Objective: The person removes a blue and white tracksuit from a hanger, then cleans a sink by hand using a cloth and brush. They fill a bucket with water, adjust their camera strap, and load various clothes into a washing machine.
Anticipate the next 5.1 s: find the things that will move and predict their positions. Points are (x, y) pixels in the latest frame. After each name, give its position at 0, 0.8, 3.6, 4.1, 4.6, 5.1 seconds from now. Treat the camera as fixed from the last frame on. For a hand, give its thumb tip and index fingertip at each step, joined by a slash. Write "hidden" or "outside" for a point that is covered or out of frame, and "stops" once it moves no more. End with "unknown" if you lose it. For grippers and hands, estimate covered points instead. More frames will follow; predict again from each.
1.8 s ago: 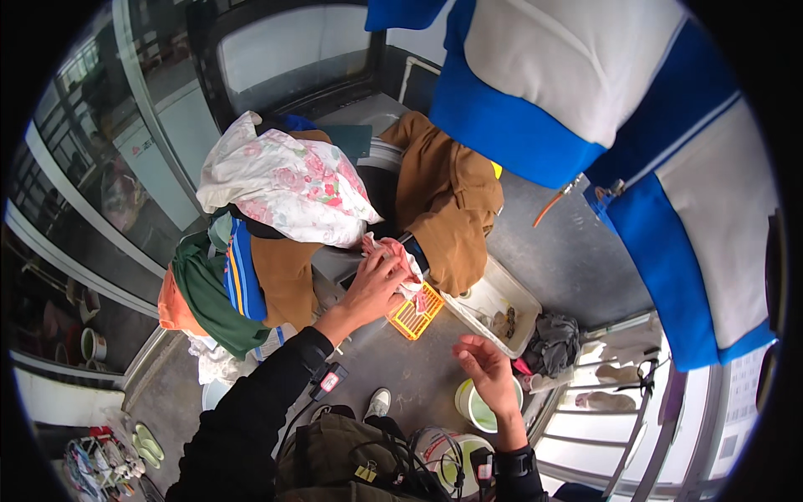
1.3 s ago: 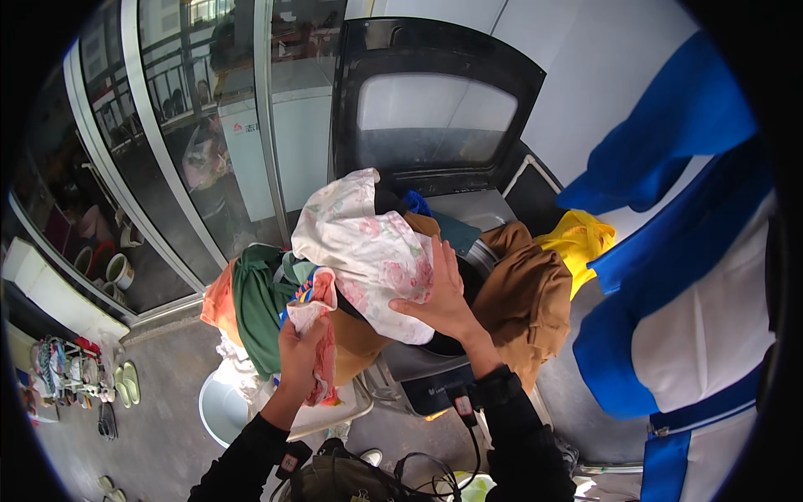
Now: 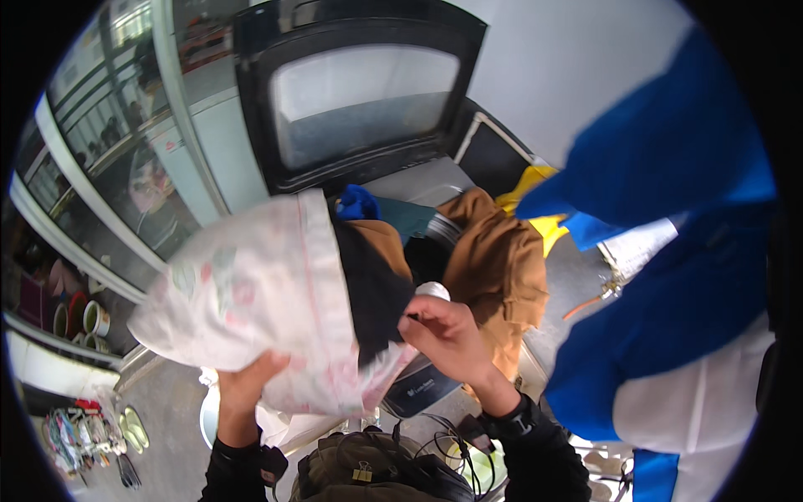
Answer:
white floral cloth: (263, 307) (337, 270) (666, 402) stops
blue track pants on hanger: (652, 151) (652, 151) (652, 151) hidden hidden (693, 199)
left hand: (279, 355)/(239, 295) (319, 251)/(336, 213) unknown
right hand: (403, 330)/(396, 322) (521, 501)/(521, 490) unknown

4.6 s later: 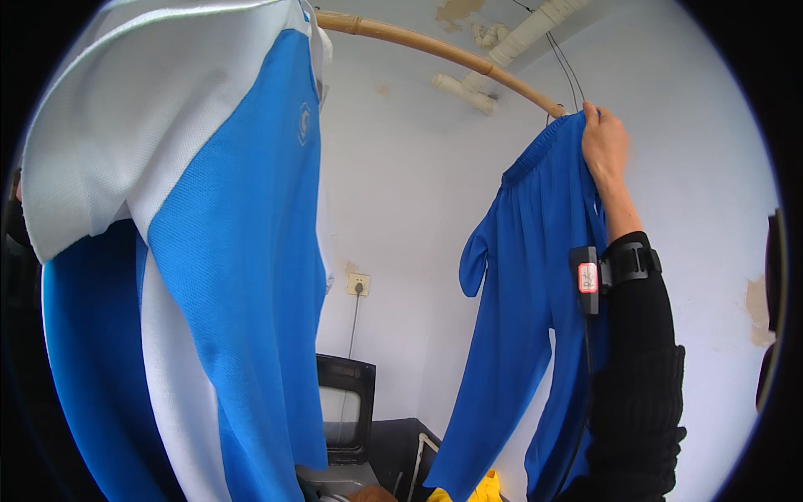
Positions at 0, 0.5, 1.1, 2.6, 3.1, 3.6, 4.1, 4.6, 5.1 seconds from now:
blue track pants on hanger: (533, 264) (232, 468) (115, 251) (105, 324) (46, 316) (38, 280) (58, 265) (56, 256) (58, 287)
blue and white tracksuit tops on hangers: (169, 292) (105, 295) (25, 318) hidden hidden hidden hidden hidden hidden

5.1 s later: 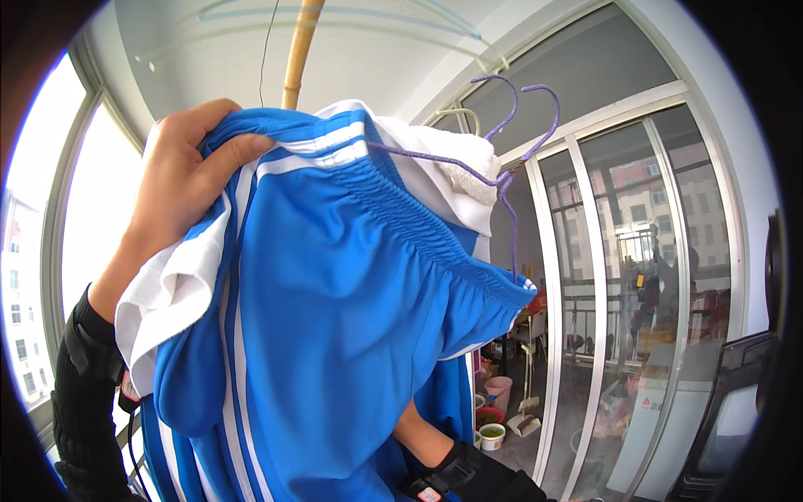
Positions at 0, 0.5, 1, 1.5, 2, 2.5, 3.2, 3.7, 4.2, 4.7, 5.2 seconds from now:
blue track pants on hanger: (351, 314) (318, 389) (299, 368) (281, 337) (273, 336) (259, 305) hidden hidden hidden hidden hidden
blue and white tracksuit tops on hangers: (163, 314) (231, 403) (258, 386) (296, 318) (290, 323) (285, 315) (280, 295) (295, 283) (296, 292) (309, 309) hidden
left hand: (265, 144)/(254, 140) (258, 313)/(252, 314) (264, 326)/(260, 327) (261, 315)/(259, 315) (265, 310)/(264, 308) (261, 309)/(263, 297) (256, 270)/(254, 272) (275, 247)/(272, 244) (271, 263)/(266, 255) (300, 335)/(302, 331) (358, 428)/(367, 432)
right hand: (358, 371)/(369, 348) (345, 412)/(351, 398) (318, 388)/(323, 383) (312, 325)/(320, 306) (280, 315)/(280, 316) (266, 295)/(275, 293) (271, 280)/(270, 270) (290, 256)/(290, 249) (306, 284)/(304, 276) (337, 391)/(341, 389) (316, 454)/(325, 461)

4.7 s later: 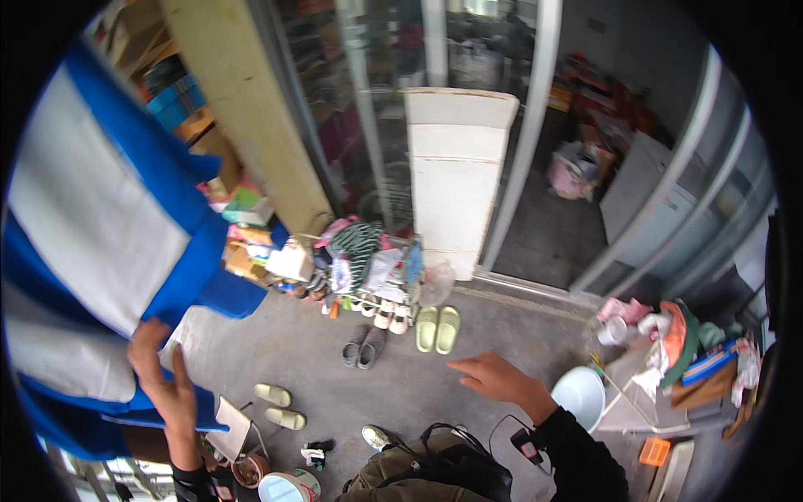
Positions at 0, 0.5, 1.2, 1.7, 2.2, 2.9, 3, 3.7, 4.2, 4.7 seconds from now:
orange plastic basket: (655, 452) (655, 452) (655, 452) (655, 452) (655, 452) (655, 452) (655, 452) (653, 453) (677, 459) (704, 430)
left hand: (173, 356)/(164, 338) (554, 393)/(561, 381) (651, 447)/(654, 446) (668, 477)/(668, 478) (704, 471)/(703, 471) (665, 459)/(662, 456) (652, 457)/(649, 455) (636, 451)/(634, 452) (663, 457)/(659, 460) (696, 425)/(693, 425)
right hand: (462, 385)/(451, 368) (594, 479)/(603, 469) outside outside outside (693, 501)/(692, 499) outside outside outside outside

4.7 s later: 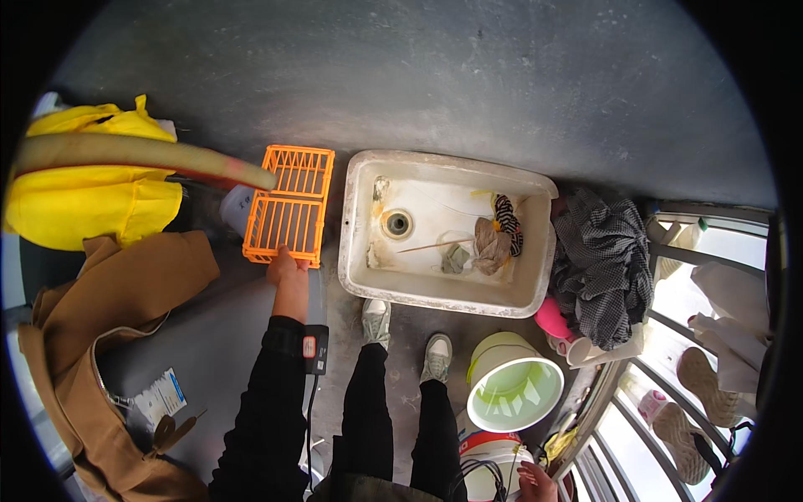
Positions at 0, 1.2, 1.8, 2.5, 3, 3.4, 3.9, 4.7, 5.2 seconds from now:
orange plastic basket: (290, 205) (325, 213) stops
thin wooden stick: (434, 245) (434, 245) (459, 252) (470, 267) (487, 268) (480, 291) (329, 289) (305, 262) (426, 288)
grey-green rag: (455, 259) (455, 259) (451, 265) (479, 260) (509, 254) stops
left hand: (282, 244)/(285, 246) (448, 263)/(439, 246) (451, 266)/(445, 258) (478, 265)/(476, 257) (485, 266)/(483, 251) (458, 301)/(460, 289) (328, 285)/(326, 271) (306, 260)/(306, 258) (393, 303)/(397, 296)
right hand: (523, 477)/(525, 463) (478, 489)/(482, 478) (477, 484)/(480, 475) (474, 486)/(476, 477) (475, 484)/(479, 474) (475, 489)/(478, 479) (480, 493)/(482, 484) (463, 498)/(468, 486) outside/(469, 499)

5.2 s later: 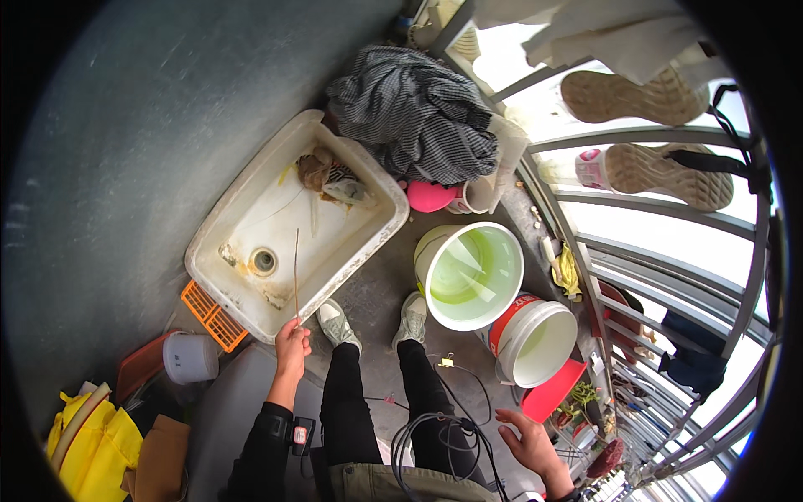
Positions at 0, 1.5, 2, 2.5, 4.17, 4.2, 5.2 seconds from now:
thin wooden stick: (297, 295) (357, 196) stops
brown rag: (315, 168) (315, 168) (315, 168) (315, 168) (315, 168) (315, 168) (299, 198)
flat white bag: (502, 157) (505, 155) (550, 172) (513, 314) (296, 247) (295, 245) (285, 246)
left hand: (299, 325)/(299, 316) (364, 325)/(365, 318) (382, 302)/(383, 295) (537, 349)/(515, 295) (295, 260)/(289, 233) (298, 259)/(290, 232) (316, 252)/(307, 232)
right hand: (502, 431)/(502, 413) (512, 170)/(515, 173) (592, 210)/(592, 208) (572, 327)/(555, 320) (317, 207)/(319, 196) (317, 205)/(319, 194) (308, 227)/(305, 219)

